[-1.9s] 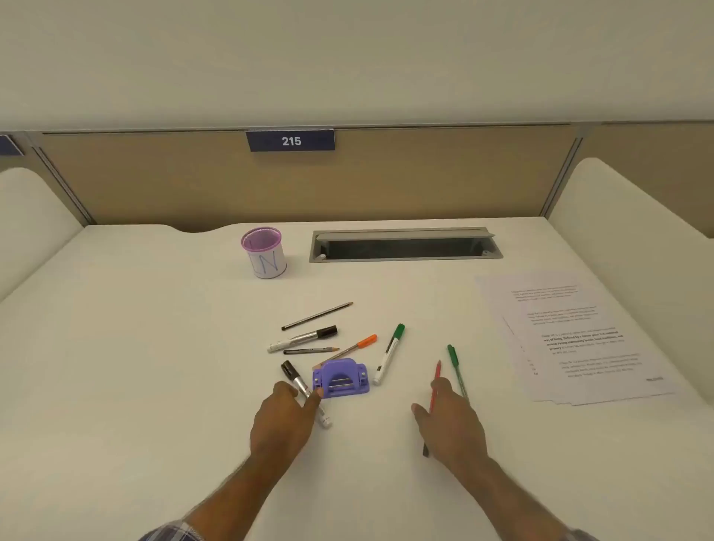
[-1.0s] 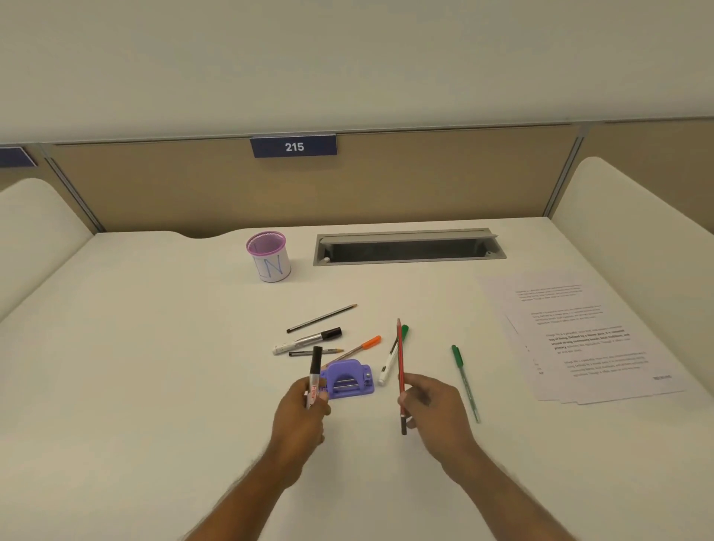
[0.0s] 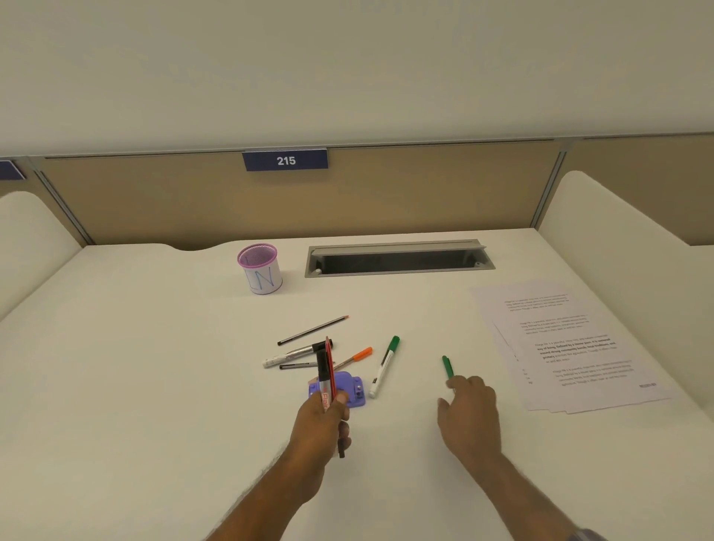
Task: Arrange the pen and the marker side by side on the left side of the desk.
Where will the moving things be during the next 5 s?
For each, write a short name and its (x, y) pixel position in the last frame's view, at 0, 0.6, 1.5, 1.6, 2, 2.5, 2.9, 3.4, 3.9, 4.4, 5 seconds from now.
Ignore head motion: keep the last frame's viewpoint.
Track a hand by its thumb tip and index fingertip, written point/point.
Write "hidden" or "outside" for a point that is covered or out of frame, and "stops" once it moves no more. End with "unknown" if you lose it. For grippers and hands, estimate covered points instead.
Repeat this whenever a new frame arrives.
white marker with black cap: (326, 390) (317, 395) (297, 399) (298, 397) (300, 401) (287, 404) (272, 420) (218, 403) (165, 393) (136, 374) (125, 373)
red pencil: (334, 388) (324, 395) (305, 397) (306, 395) (307, 399) (298, 404) (285, 419) (228, 397) (175, 390) (137, 383) (123, 381)
green pen: (450, 370) (424, 370) (391, 350) (393, 358) (342, 402) (320, 404) (309, 411) (250, 401) (198, 393) (152, 385) (140, 388)
white marker with green cap: (384, 366) (384, 366) (387, 347) (385, 366) (329, 400) (307, 404) (296, 417) (237, 395) (181, 390) (156, 368) (162, 365)
left hand: (339, 393)/(346, 407) (330, 402)/(337, 411) (307, 413)/(320, 405) (308, 411)/(321, 404) (311, 409)/(319, 409) (309, 414)/(313, 409) (298, 426)/(299, 420) (238, 411)/(243, 399) (184, 402)/(188, 393) (145, 395)/(138, 393) (133, 374)/(122, 377)
right hand: (444, 395)/(449, 382) (418, 386)/(424, 385) (390, 363)/(387, 374) (388, 373)/(376, 368) (336, 408)/(330, 397) (312, 408)/(306, 400) (302, 418)/(300, 404) (250, 396)/(232, 401) (177, 394)/(169, 394) (155, 387)/(150, 387) (158, 372)/(177, 357)

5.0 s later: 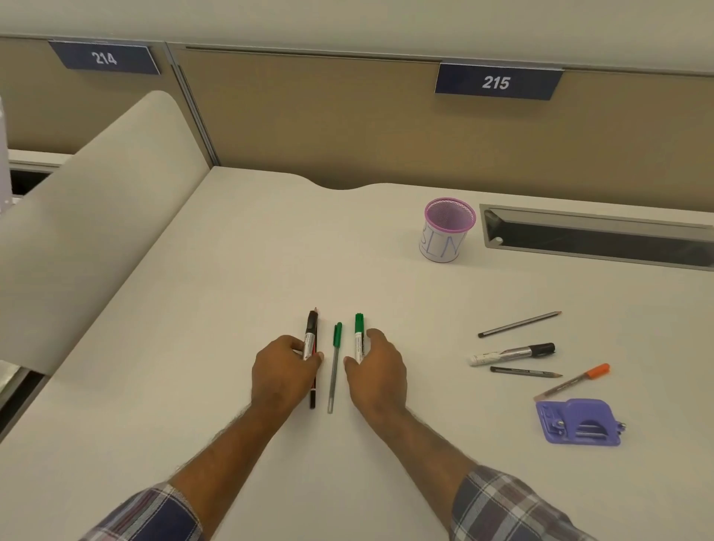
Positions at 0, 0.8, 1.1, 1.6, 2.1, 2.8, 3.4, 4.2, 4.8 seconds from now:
white marker with black cap: (309, 344) (306, 358) (309, 353) (309, 351) (310, 346) stops
red pencil: (315, 357) (320, 358) (318, 363) (317, 360) (319, 345) (319, 345) (323, 341) stops
green pen: (335, 367) (335, 367) (325, 355) (323, 353) (325, 350) (325, 351) (329, 346) stops
white marker with green cap: (359, 347) (335, 360) (330, 355) (329, 354) (329, 353) (333, 355) (339, 358) (377, 347) (377, 347)
left hand: (319, 347)/(304, 347) (313, 408)/(306, 349) (310, 410)/(308, 351) (320, 418)/(312, 346) (311, 392)/(310, 346) (313, 397)/(306, 344) (316, 401)/(299, 343) (408, 377)/(393, 335) (515, 348)/(514, 329)
right hand: (351, 352)/(365, 334) (322, 408)/(332, 355) (318, 388)/(323, 352) (320, 387)/(322, 352) (316, 389)/(324, 358) (317, 393)/(332, 352) (324, 396)/(343, 351) (414, 383)/(426, 357) (582, 375)/(581, 371)

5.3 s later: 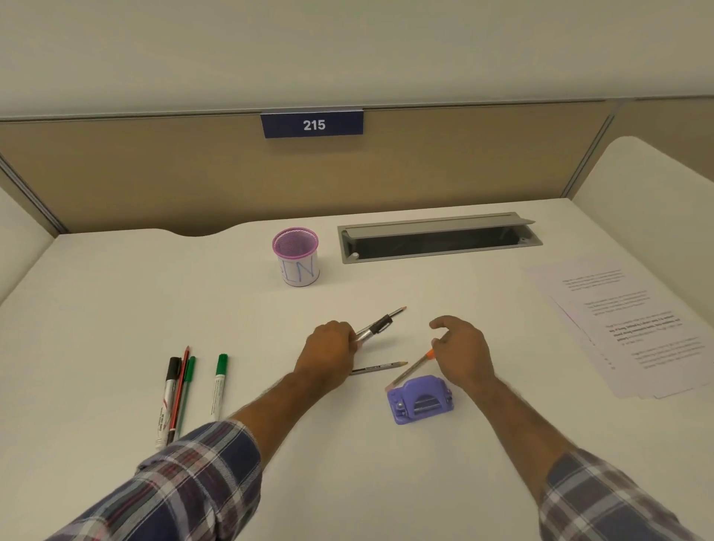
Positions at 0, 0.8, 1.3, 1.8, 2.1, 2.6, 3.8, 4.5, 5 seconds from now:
white marker with black cap: (368, 332) (357, 329) (332, 337) (280, 352) (250, 351) (200, 374) (148, 393) (144, 397) (137, 388)
short gray pencil: (378, 367) (372, 346) (342, 329) (290, 344) (259, 340) (212, 375) (155, 364) (151, 385) (148, 401)
long gray pencil: (378, 323) (381, 316) (371, 322) (365, 325) (359, 312) (343, 291) (245, 374) (188, 402) (189, 401)
orange pen: (414, 368) (435, 321) (441, 311) (389, 303) (379, 293) (345, 285) (252, 363) (187, 376) (220, 392)
left hand: (353, 338)/(351, 341) (365, 353)/(352, 334) (326, 345)/(323, 355) (281, 360)/(281, 372) (252, 358)/(251, 373) (200, 378)/(197, 397) (147, 403)/(139, 429) (151, 405)/(137, 428) (136, 395)/(142, 411)
right hand: (440, 340)/(431, 326) (447, 320)/(447, 316) (441, 284)/(436, 290) (372, 309)/(386, 312) (369, 303)/(381, 306) (352, 296)/(351, 280) (246, 385)/(248, 385) (184, 394)/(188, 393) (233, 374)/(228, 375)

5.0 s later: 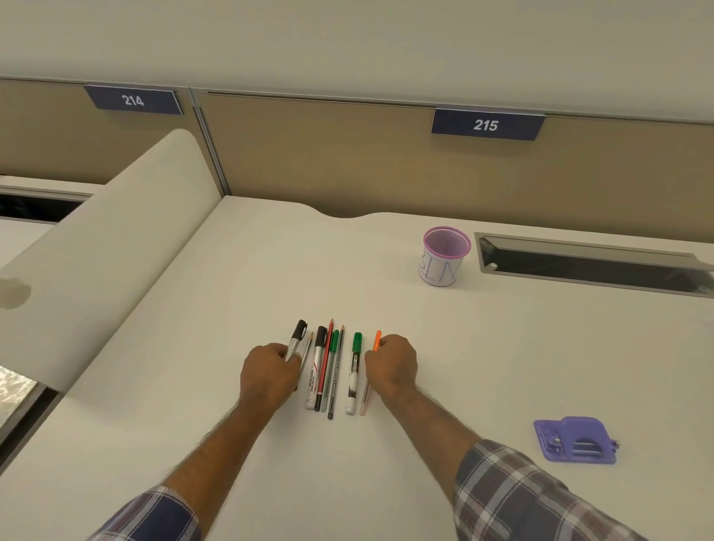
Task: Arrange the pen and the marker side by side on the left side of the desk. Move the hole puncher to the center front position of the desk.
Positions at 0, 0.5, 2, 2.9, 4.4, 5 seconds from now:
white marker with green cap: (354, 373) (354, 373) (339, 363) stops
white marker with black cap: (292, 347) (304, 357) (305, 353) (306, 353) (313, 353) (313, 353)
long gray pencil: (337, 371) (337, 371) (335, 360) stops
orange pen: (370, 373) (358, 373) (349, 349) (350, 345) (345, 362) (345, 362)
left hand: (293, 353)/(297, 369) (293, 355)/(290, 350) (310, 401)/(313, 359) (310, 404)/(310, 364) (481, 428)/(472, 393) (564, 462)/(547, 427)
right hand: (376, 358)/(378, 358) (361, 376)/(356, 357) (310, 406)/(337, 347) (313, 396)/(340, 344) (519, 422)/(525, 390) (609, 473)/(604, 436)

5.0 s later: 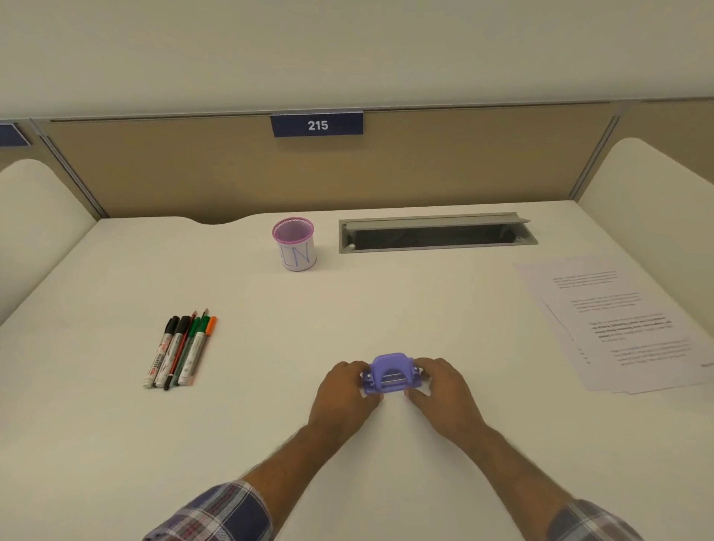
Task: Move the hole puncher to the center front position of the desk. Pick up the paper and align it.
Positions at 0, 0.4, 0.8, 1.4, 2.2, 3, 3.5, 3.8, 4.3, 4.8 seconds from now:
purple hole puncher: (392, 374) (392, 369) (391, 309) (378, 262) (381, 256) stops
stack of printed paper sheets: (618, 323) (618, 323) (618, 323) (618, 323) (618, 323) (618, 323) (575, 352) (570, 355) (564, 358) (558, 360)
left hand: (377, 392)/(370, 368) (383, 384)/(376, 380) (383, 318)/(373, 309) (370, 262)/(357, 259) (390, 291)/(364, 269) (465, 358)/(446, 334) (517, 371)/(496, 359) (524, 361)/(522, 366) (553, 369)/(537, 371) (530, 371)/(518, 357)
right hand: (410, 392)/(410, 365) (412, 379)/(414, 367) (409, 315)/(413, 302) (389, 258)/(396, 252) (416, 288)/(425, 270) (562, 361)/(584, 347) (560, 378)/(554, 357) (559, 384)/(548, 364) (559, 387)/(536, 368) (557, 389)/(534, 374)

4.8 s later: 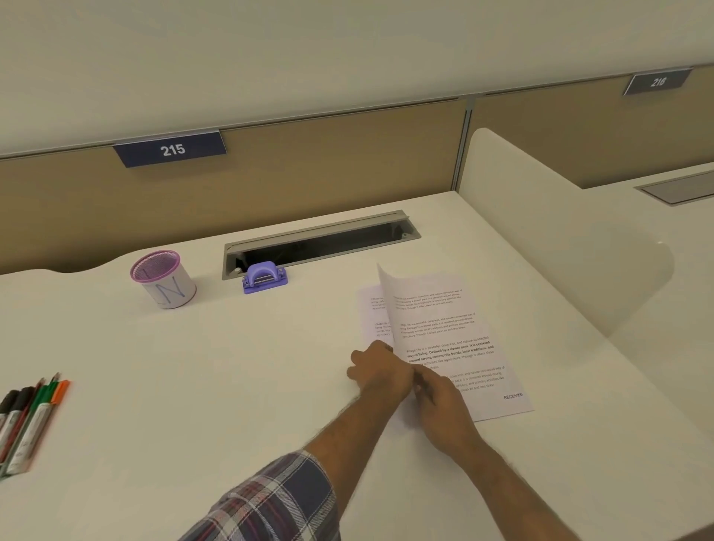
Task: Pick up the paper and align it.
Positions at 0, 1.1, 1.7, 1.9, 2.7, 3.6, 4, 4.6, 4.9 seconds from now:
stack of printed paper sheets: (441, 348) (385, 347) (329, 313) (320, 287) (340, 341) (286, 301) (303, 298) (292, 315) (304, 312)
left hand: (400, 368)/(392, 356) (341, 379)/(333, 359) (272, 365)/(268, 334) (245, 346)/(245, 325) (228, 374)/(232, 353) (234, 337)/(221, 319) (180, 327)/(185, 310) (165, 318)/(176, 306) (192, 339)/(193, 321)
right hand: (422, 382)/(404, 371) (428, 349)/(460, 324) (360, 330)/(356, 312) (344, 319)/(342, 299) (331, 373)/(332, 354) (337, 345)/(333, 317) (359, 330)/(356, 303) (361, 308)/(352, 291) (369, 312)/(366, 294)

